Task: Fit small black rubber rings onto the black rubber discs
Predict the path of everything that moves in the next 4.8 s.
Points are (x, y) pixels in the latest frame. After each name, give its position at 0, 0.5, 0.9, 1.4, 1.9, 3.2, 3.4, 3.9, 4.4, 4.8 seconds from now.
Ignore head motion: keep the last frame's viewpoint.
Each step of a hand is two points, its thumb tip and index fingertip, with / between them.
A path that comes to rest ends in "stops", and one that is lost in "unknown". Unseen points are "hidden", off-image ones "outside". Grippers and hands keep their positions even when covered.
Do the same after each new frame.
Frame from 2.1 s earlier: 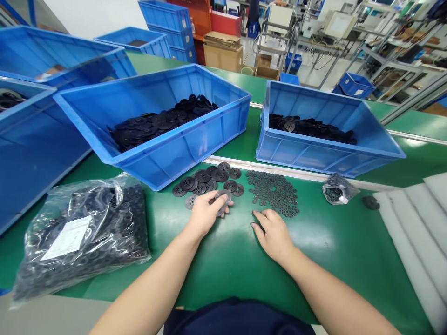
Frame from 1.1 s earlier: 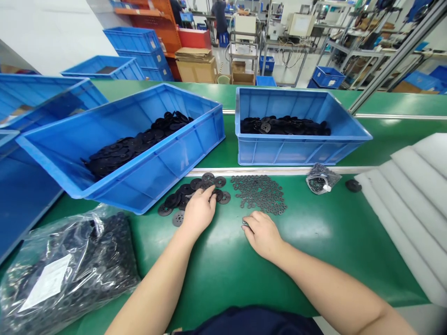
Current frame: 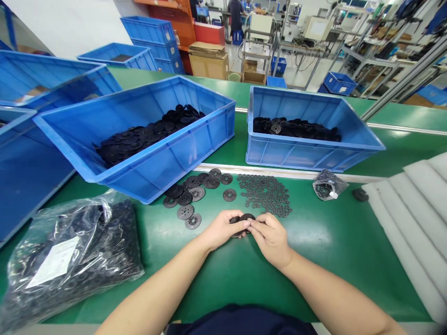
handful of black rubber discs: (242, 222) (214, 205) (218, 207) (223, 208) (237, 217) (240, 224) (240, 224) (221, 208) (113, 120) hidden
small black rubber ring: hidden hidden hidden (256, 214) (250, 216) (249, 224) (249, 224) hidden hidden hidden
left hand: (252, 223)/(246, 227) (218, 198)/(218, 192) (231, 197)/(229, 189) (230, 209)/(221, 210) (246, 212)/(241, 216) (250, 224)/(242, 227) (250, 224)/(241, 227) (228, 201)/(224, 204) (134, 118)/(125, 130) (150, 128)/(135, 131)
right hand: (251, 227)/(245, 223) (251, 220)/(253, 205) (251, 221)/(248, 208) (258, 217)/(253, 213) (253, 219)/(249, 216) (244, 234)/(246, 215) (244, 234)/(245, 216) (243, 227)/(248, 206) (247, 223)/(253, 206) (248, 223)/(253, 206)

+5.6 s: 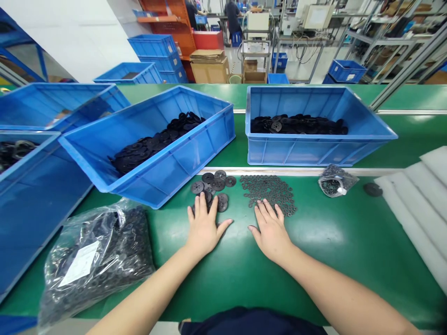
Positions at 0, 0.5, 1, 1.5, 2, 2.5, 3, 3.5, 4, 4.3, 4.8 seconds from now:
handful of black rubber discs: hidden (239, 206) (241, 216) (249, 223) (246, 224) (221, 216) (241, 220) (238, 221) (239, 222) (236, 217) (236, 217)
small black rubber ring: hidden (256, 219) (254, 217) (249, 225) (250, 225) hidden hidden hidden hidden hidden hidden
left hand: (228, 218)/(216, 197) (236, 206)/(234, 206) (239, 214)/(248, 211) (250, 222)/(257, 218) (250, 223)/(253, 218) (232, 213)/(224, 213) (243, 223)/(245, 220) (245, 217)/(247, 224) (246, 217)/(247, 221) (241, 213)/(242, 217) (241, 213)/(243, 217)
right hand: (251, 225)/(253, 208) (257, 221)/(255, 220) (257, 219)/(256, 218) (252, 229)/(248, 226) (252, 229)/(247, 223) (255, 222)/(253, 209) (256, 221)/(253, 210) (259, 218)/(254, 210) (257, 217)/(252, 206) (253, 222)/(248, 210) (255, 219)/(250, 216)

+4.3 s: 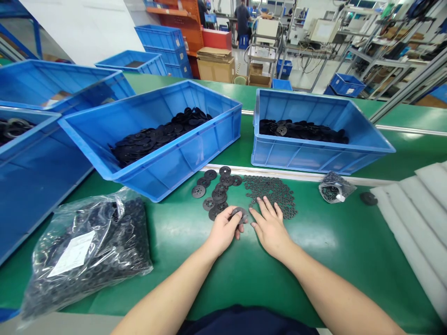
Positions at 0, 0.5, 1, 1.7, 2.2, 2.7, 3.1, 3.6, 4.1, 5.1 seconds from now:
handful of black rubber discs: (239, 216) (239, 216) (240, 217) (239, 216) (240, 219) (250, 226) (243, 224) (238, 216) (234, 216) (212, 200)
left hand: (245, 212)/(244, 217) (245, 213)/(245, 217) (247, 214)/(247, 217) (247, 214)/(246, 216) (248, 214)/(248, 219) (255, 223)/(255, 232) (251, 219)/(250, 226) (244, 211)/(245, 213) (237, 206)/(243, 204) (220, 202)/(216, 196)
right hand: (255, 222)/(250, 210) (257, 219)/(252, 216) (258, 218)/(258, 220) (261, 216)/(258, 219) (260, 217)/(257, 217) (254, 227)/(248, 228) (254, 225)/(250, 219) (242, 239)/(242, 212) (257, 222)/(254, 211) (259, 220)/(258, 220)

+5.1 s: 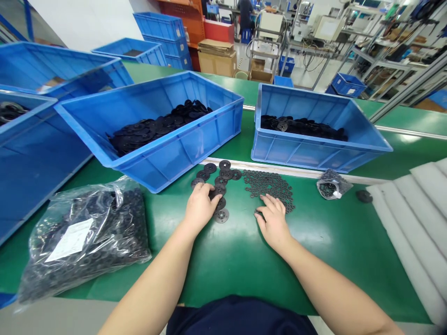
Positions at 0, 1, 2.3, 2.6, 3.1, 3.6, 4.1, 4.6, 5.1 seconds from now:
handful of black rubber discs: (212, 194) (221, 205) (242, 215) (229, 205) (197, 190) (211, 197) (244, 218) (241, 213) (209, 196)
small black rubber ring: hidden hidden hidden hidden (260, 209) (257, 212) (251, 214) (250, 212) hidden
left hand: (219, 195)/(216, 190) (228, 193)/(223, 193) (253, 219)/(247, 211) (241, 206)/(233, 200) (209, 191)/(205, 186) (218, 199)/(210, 196) (252, 213)/(253, 212) (249, 213)/(245, 213) (219, 196)/(212, 193)
right hand: (258, 214)/(256, 214) (260, 211)/(258, 210) (254, 221)/(247, 219) (257, 216)/(256, 204) (262, 210)/(260, 208) (258, 212)/(256, 212) (255, 218)/(251, 214) (255, 219)/(250, 211) (263, 207)/(264, 197)

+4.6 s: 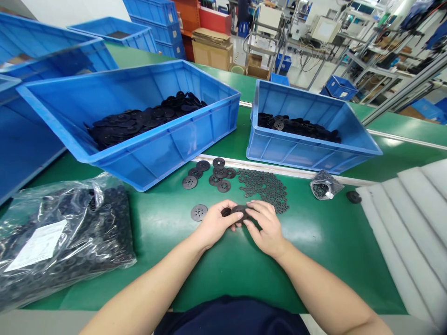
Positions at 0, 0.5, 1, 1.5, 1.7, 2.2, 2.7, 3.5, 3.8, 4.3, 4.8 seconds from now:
handful of black rubber discs: (235, 214) (201, 196) (217, 210) (228, 214) (228, 214) (237, 219) (239, 219) (198, 193) (194, 191) (193, 198) (202, 207)
small black rubber ring: hidden hidden hidden (255, 207) (256, 208) (245, 217) (244, 219) hidden hidden hidden hidden
left hand: (244, 214)/(239, 214) (212, 196)/(205, 193) (223, 214)/(218, 210) (239, 208)/(235, 211) (237, 206)/(234, 209) (246, 218)/(244, 219) (247, 221)/(242, 223) (208, 191)/(201, 194) (205, 194)/(199, 189) (206, 205)/(204, 199) (206, 212)/(203, 207)
right hand: (249, 220)/(244, 212) (257, 208)/(259, 197) (258, 207)/(256, 208) (256, 209)/(255, 208) (256, 209)/(255, 208) (246, 220)/(244, 219) (244, 222)/(242, 221) (261, 204)/(260, 198) stops

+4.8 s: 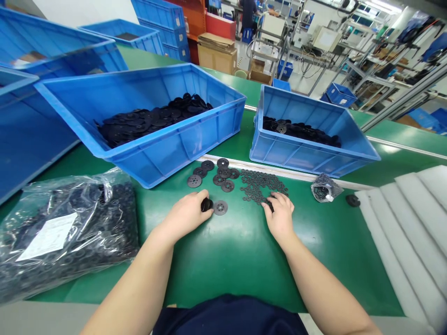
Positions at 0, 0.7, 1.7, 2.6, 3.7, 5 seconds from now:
handful of black rubber discs: (207, 204) (235, 218) (238, 222) stops
small black rubber ring: hidden (263, 203) (248, 217) (250, 221) hidden hidden
left hand: (210, 209)/(208, 204) (245, 209)/(243, 209) (251, 214)/(246, 219) (251, 223)/(244, 222) (248, 218)/(244, 214) (248, 221)/(243, 217)
right hand: (265, 202)/(264, 200) (264, 204)/(262, 205) (250, 221)/(245, 222) (245, 226)/(249, 219) (260, 202)/(268, 193) (265, 200)/(272, 194)

